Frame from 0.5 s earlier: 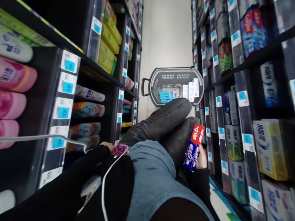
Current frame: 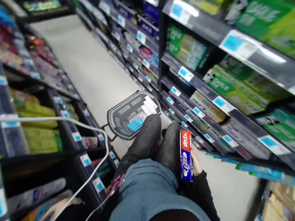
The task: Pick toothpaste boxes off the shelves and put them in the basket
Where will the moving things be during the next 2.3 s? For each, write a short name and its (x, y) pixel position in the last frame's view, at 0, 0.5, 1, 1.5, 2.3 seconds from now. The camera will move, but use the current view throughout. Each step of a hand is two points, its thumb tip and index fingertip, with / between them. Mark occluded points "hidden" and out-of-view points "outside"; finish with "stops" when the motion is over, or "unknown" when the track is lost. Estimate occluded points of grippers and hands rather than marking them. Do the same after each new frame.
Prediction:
red and blue toothpaste box: (186, 156) (179, 167) (171, 156) (183, 166) (187, 158)
right hand: (189, 149)/(185, 148) (181, 166)/(178, 153) (174, 174)/(174, 151) (232, 205)/(215, 176) (214, 188)/(217, 170)

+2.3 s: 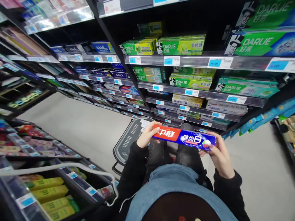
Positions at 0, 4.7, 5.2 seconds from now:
red and blue toothpaste box: (183, 137) (147, 131) (147, 131)
left hand: (161, 128)/(161, 125) (164, 138)/(160, 137) (164, 138)/(161, 136)

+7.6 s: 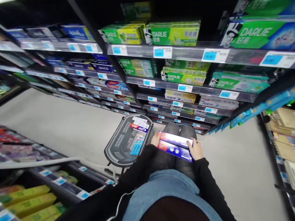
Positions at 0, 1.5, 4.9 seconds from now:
red and blue toothpaste box: (176, 146) (181, 152) (171, 150)
left hand: (164, 131)/(164, 135) (145, 152)/(142, 139) unknown
right hand: (188, 141)/(189, 139) (209, 173)/(223, 167) (176, 155)/(181, 147)

